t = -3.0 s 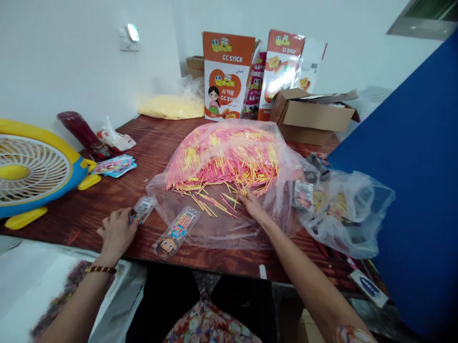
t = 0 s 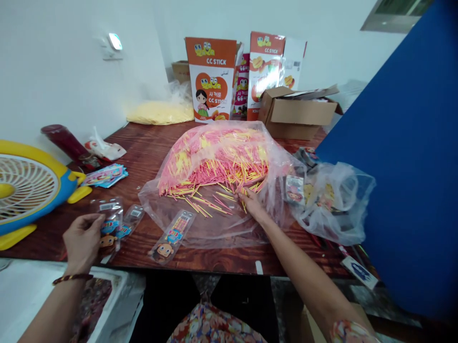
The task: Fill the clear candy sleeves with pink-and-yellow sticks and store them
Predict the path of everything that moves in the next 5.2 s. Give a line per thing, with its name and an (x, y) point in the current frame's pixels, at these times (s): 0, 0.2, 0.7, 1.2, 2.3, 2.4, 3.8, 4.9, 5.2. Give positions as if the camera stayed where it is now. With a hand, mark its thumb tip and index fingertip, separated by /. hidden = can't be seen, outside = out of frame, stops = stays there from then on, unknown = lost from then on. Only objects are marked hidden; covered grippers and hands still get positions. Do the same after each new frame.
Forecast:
clear cartoon candy sleeve: (110, 227) (102, 219) (186, 234) (205, 240) (208, 233) (209, 229) (195, 218) (189, 230) (179, 244)
bunch of pink and yellow candy sticks: (243, 198) (238, 197) (236, 197) (217, 205) (223, 198) (221, 198) (196, 206) (188, 223) (180, 235)
left hand: (108, 219)/(103, 216) (96, 214)/(89, 212) (189, 217)/(185, 218) (211, 224)/(207, 230) (206, 221)/(209, 224) (206, 218)/(209, 220) (196, 212)/(195, 211) (184, 225)/(187, 222) (177, 242)/(180, 243)
right hand: (238, 193)/(238, 193) (237, 195)/(235, 196) (230, 193)/(229, 193) (214, 209)/(218, 215) (217, 197)/(211, 195) (213, 198)/(209, 195) (198, 203)/(202, 201) (183, 217)/(194, 220) (178, 236)/(185, 239)

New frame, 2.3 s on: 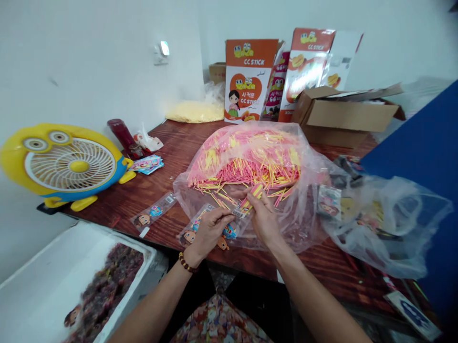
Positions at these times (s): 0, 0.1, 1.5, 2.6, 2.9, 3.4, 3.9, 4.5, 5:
clear cartoon candy sleeve: (230, 229) (232, 225) (219, 212) (212, 224) (201, 235) (197, 225) stops
clear cartoon candy sleeve: (154, 212) (154, 212) (154, 212) (154, 212) (154, 212) (154, 212) (161, 207) (148, 211) (199, 227)
bunch of pink and yellow candy sticks: (250, 197) (249, 197) (223, 201) (213, 216) (204, 226) (199, 219) stops
left hand: (232, 216)/(234, 220) (233, 213)/(235, 216) (226, 206)/(224, 205) (213, 216)/(215, 214) (204, 231)/(206, 232) (187, 222)/(188, 218) (163, 203)/(157, 203) (151, 196)/(146, 198) (199, 224)/(197, 227)
right hand: (247, 195)/(241, 192) (243, 195)/(239, 192) (229, 197)/(231, 196) (213, 208)/(221, 214) (205, 225)/(210, 230) (205, 219)/(208, 226) (223, 216)/(223, 222) (277, 163)/(274, 166) unknown

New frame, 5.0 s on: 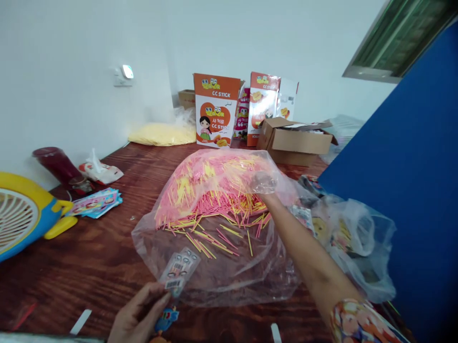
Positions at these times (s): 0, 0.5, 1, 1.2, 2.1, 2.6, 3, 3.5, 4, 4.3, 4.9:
clear cartoon candy sleeve: (170, 295) (178, 309) (186, 323) (193, 329) outside outside (214, 321) (215, 309) (217, 312) (225, 305) (229, 291)
bunch of mostly pink candy sticks: hidden hidden hidden (245, 210) (242, 231) (240, 242) (248, 237) (240, 246) (231, 252) (257, 243) (242, 251)

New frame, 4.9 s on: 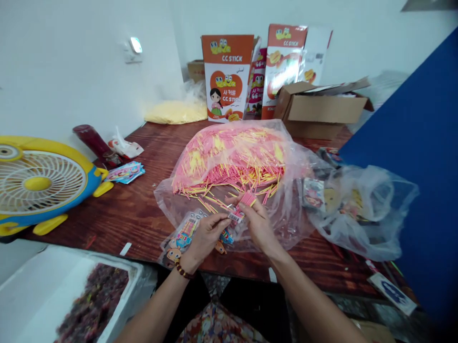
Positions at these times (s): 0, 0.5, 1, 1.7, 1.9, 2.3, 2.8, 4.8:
clear cartoon candy sleeve: (229, 230) (237, 223) (234, 221) (225, 218) (223, 220) (221, 216) (219, 217) (210, 247)
bunch of mostly pink candy sticks: (243, 205) (243, 209) (239, 210) (227, 210) (225, 211) (223, 209) (221, 210) (213, 240)
left hand: (231, 221)/(233, 225) (237, 216)/(240, 216) (233, 213)/(237, 209) (222, 206)/(225, 203) (220, 207)/(224, 203) (216, 205)/(221, 201) (215, 202)/(219, 199) (211, 240)/(210, 240)
right hand: (241, 202)/(236, 200) (246, 193)/(236, 193) (240, 186)/(231, 186) (235, 182)/(225, 185) (233, 181)/(224, 185) (247, 166)/(241, 169) (224, 205)/(229, 207) (231, 205)/(235, 211)

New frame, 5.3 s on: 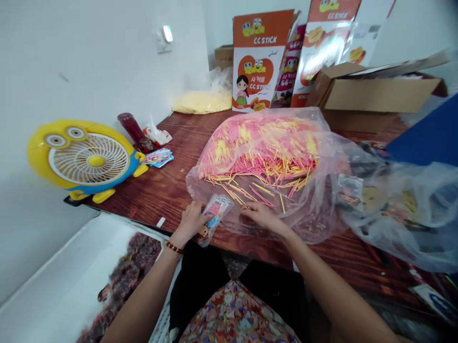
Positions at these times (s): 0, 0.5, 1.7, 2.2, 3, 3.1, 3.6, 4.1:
clear cartoon candy sleeve: hidden hidden (252, 185) (248, 192) (247, 208) (246, 208) hidden hidden
clear cartoon candy sleeve: (213, 217) (215, 221) (244, 210) (248, 209) (253, 213) (253, 213) (248, 215) (236, 213)
bunch of mostly pink candy sticks: (214, 212) (217, 215) (245, 206) (249, 204) (252, 206) (252, 206) (247, 208) (235, 203)
left hand: (212, 215)/(208, 210) (216, 219)/(216, 212) (247, 209)/(243, 202) (250, 209)/(245, 204) (242, 206)/(244, 213) (242, 207)/(244, 213) (241, 204)/(243, 209) (235, 204)/(237, 203)
right hand: (240, 211)/(244, 217) (233, 210)/(231, 214) (253, 202)/(254, 199) (252, 203)/(251, 203) (255, 201)/(257, 203) (254, 201)/(256, 203) (250, 202)/(249, 201) (237, 201)/(239, 201)

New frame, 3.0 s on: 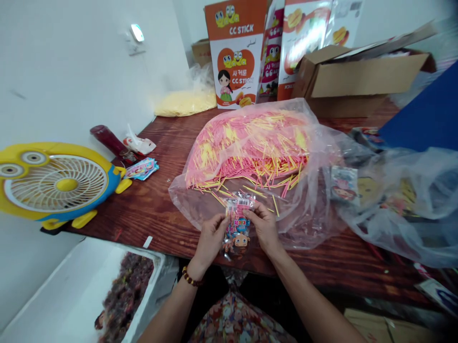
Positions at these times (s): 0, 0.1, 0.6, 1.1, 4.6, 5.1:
clear cartoon candy sleeve: (242, 223) (242, 223) (237, 227) (223, 226) hidden hidden
bunch of mostly pink candy sticks: (241, 215) (241, 216) (235, 218) (221, 214) hidden hidden
left hand: (230, 217)/(233, 224) (230, 218)/(233, 224) (228, 215)/(232, 220) (221, 217)/(224, 214) (90, 291)/(96, 294) (138, 297)/(135, 295)
right hand: (244, 210)/(247, 211) (242, 210)/(245, 211) (238, 212)/(237, 209) (224, 213)/(226, 211) (186, 250)/(177, 250) (198, 255)/(191, 253)

